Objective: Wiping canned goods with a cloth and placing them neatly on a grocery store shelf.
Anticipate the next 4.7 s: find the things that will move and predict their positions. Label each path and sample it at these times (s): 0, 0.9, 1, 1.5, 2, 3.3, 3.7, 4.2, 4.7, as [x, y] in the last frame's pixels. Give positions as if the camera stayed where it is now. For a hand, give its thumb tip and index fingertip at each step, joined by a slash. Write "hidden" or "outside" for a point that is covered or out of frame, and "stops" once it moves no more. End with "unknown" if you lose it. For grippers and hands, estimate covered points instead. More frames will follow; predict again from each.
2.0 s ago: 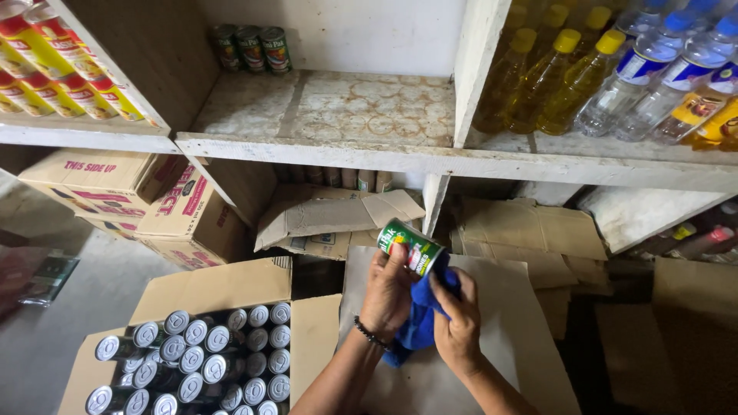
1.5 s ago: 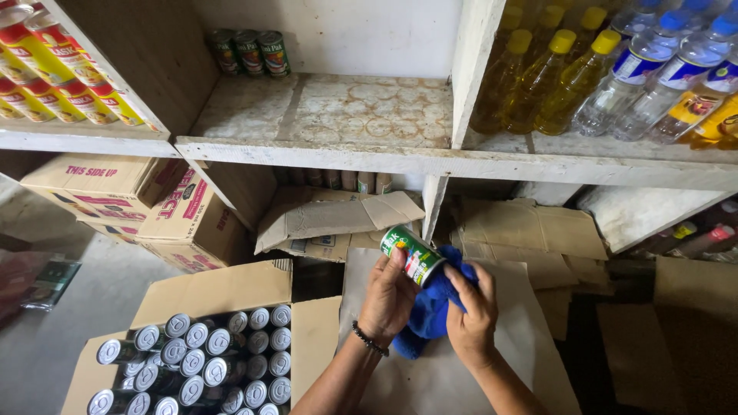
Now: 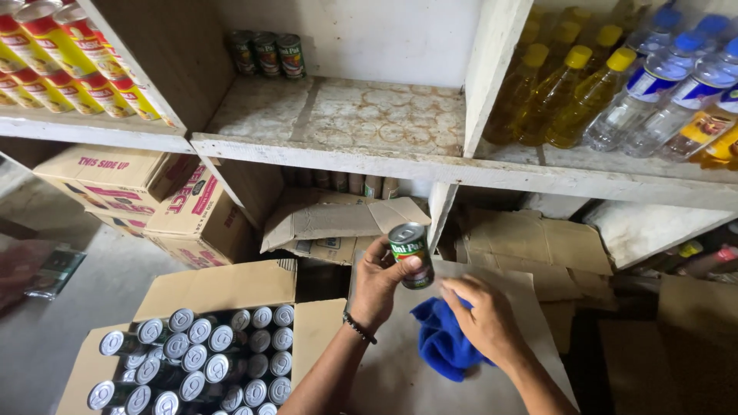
green Uni-Pak sardine can: [412, 255] [419, 249] [425, 245] [422, 215] [368, 111] [325, 48] stops
blue cloth: [444, 338] [450, 341] [451, 336] [451, 305] [408, 193] [366, 122] [362, 119] [358, 115] [355, 115]
left hand: [418, 266]/[408, 236] [431, 260]/[419, 228] [432, 265]/[419, 224] [425, 244]/[410, 206] [373, 143]/[361, 117] [319, 72]/[322, 61] [323, 77]/[319, 60] stops
right hand: [444, 293]/[441, 281] [424, 278]/[428, 251] [430, 272]/[432, 248] [423, 243]/[427, 219] [375, 140]/[379, 122] [335, 67]/[342, 57] [332, 66]/[340, 59] [325, 61]/[335, 49] [322, 60]/[335, 49]

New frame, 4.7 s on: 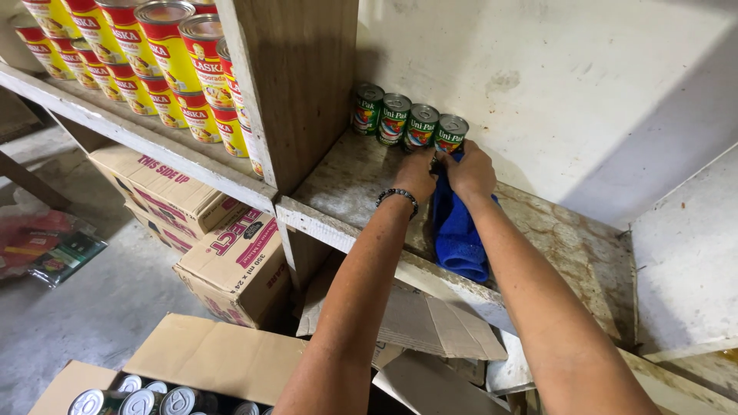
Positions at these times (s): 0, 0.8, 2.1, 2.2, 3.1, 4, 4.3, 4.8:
green Uni-Pak sardine can: [450, 136] [445, 153] stops
blue cloth: [459, 226] [511, 277] outside outside outside outside outside outside
flat beige cardboard sheet: [432, 388] [445, 405] outside outside outside outside stops
left hand: [433, 174]/[436, 149] [418, 412]/[425, 407] unknown
right hand: [443, 155]/[460, 144] [529, 244]/[540, 225] outside outside outside outside outside outside

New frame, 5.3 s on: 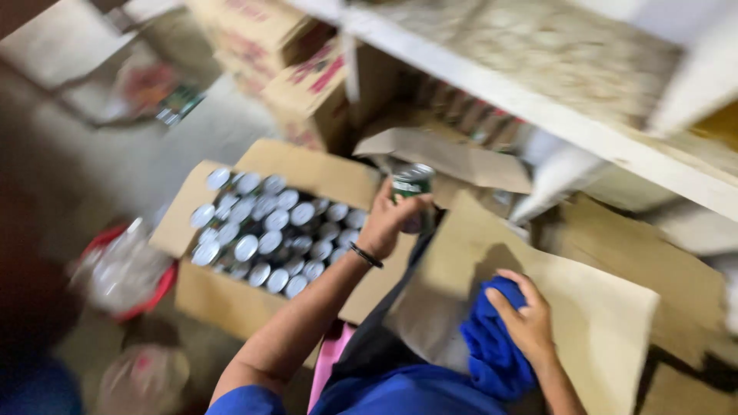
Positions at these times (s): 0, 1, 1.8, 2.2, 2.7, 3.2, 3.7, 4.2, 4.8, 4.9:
green Uni-Pak sardine can: [412, 196] [549, 268] [561, 249] [562, 261] [554, 255] [549, 264] [549, 245] [549, 259] [545, 266] [548, 268]
blue cloth: [496, 340] [531, 329] [510, 324] [514, 320] [516, 317] [514, 322] [497, 320] [504, 323] [514, 321] [513, 321]
left hand: [422, 202]/[418, 182] [516, 244]/[524, 248] [515, 225]/[532, 225] [521, 231]/[538, 224] [519, 245]/[528, 235] [517, 240]/[535, 240] [525, 235]/[518, 227] [503, 231]/[515, 261] [504, 237]/[515, 246] [515, 244]/[521, 247]
right hand: [492, 296]/[500, 274] [601, 275]/[587, 267] [506, 277]/[525, 256] [541, 262]/[553, 255] [530, 256]/[564, 246] [555, 251]/[557, 243] [518, 265]/[539, 246] [523, 269]/[540, 248] [546, 255]/[552, 249] [549, 255]/[554, 249]

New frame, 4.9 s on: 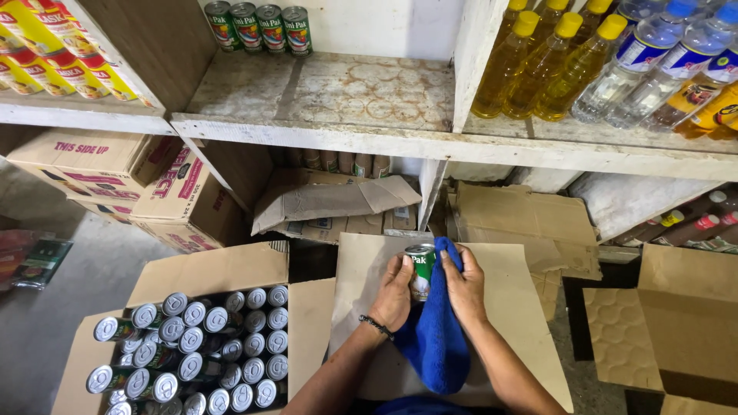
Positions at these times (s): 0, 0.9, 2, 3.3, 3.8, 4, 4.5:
green Uni-Pak sardine can: [420, 272] [418, 273] [413, 275] [421, 278] [410, 266] [406, 259] [402, 251]
left hand: [410, 257]/[418, 257] [409, 254]/[421, 260] [413, 259]/[416, 252] [407, 254]/[429, 262] [396, 252]/[417, 257] [380, 243]/[416, 244] [386, 244]/[407, 244]
right hand: [440, 254]/[442, 248] [440, 254]/[439, 246] [434, 259]/[433, 248] [442, 256]/[441, 249] [415, 293]/[419, 273] [456, 285]/[455, 268] [418, 275]/[415, 262]

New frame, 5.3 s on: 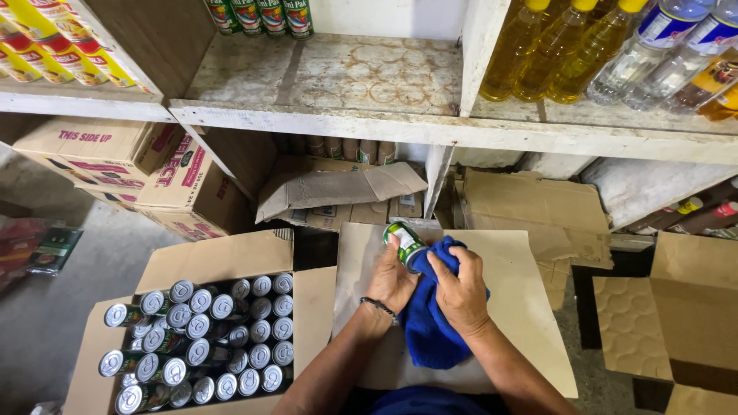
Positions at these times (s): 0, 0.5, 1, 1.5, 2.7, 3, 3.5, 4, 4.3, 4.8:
green Uni-Pak sardine can: [405, 244] [408, 244] [412, 244] [413, 246] [429, 275] [427, 272] [434, 271] stops
blue cloth: [434, 309] [433, 313] [449, 308] [433, 304] [447, 315] [449, 316] [448, 320] [438, 337] [446, 336] [454, 312]
left hand: [390, 236]/[408, 238] [401, 238]/[414, 241] [385, 230]/[413, 234] [401, 240]/[420, 243] [436, 288]/[443, 251] [444, 291]/[441, 250] [435, 287]/[440, 249] [441, 277]/[441, 247] [438, 284]/[438, 244] [447, 295]/[449, 253]
right hand: [440, 266]/[424, 251] [432, 273]/[413, 259] [471, 258]/[469, 239] [437, 267]/[419, 249] [451, 284]/[436, 262] [450, 297]/[432, 282] [460, 296]/[460, 263] [445, 294]/[440, 281] [465, 292]/[450, 281] [466, 272]/[452, 257]

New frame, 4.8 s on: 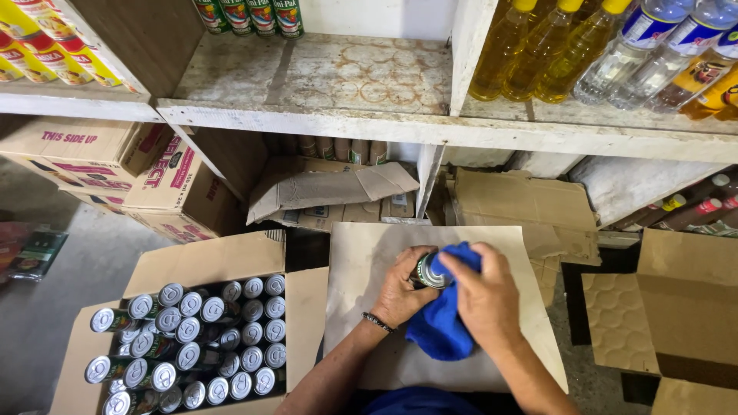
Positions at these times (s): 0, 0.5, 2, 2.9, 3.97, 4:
green Uni-Pak sardine can: [429, 271] [422, 265] [423, 246] [413, 244] [434, 245] [434, 244]
blue cloth: [444, 309] [439, 309] [441, 291] [438, 305] [445, 295] [444, 295]
left hand: [437, 293]/[439, 250] [429, 288]/[430, 248] [435, 266]/[421, 228] [413, 254]/[412, 222] [431, 246]/[432, 223] [430, 245]/[432, 223]
right hand: [455, 270]/[442, 255] [448, 282]/[433, 264] [445, 246]/[442, 218] [441, 269]/[438, 248] [458, 234]/[455, 216] [458, 233]/[455, 216]

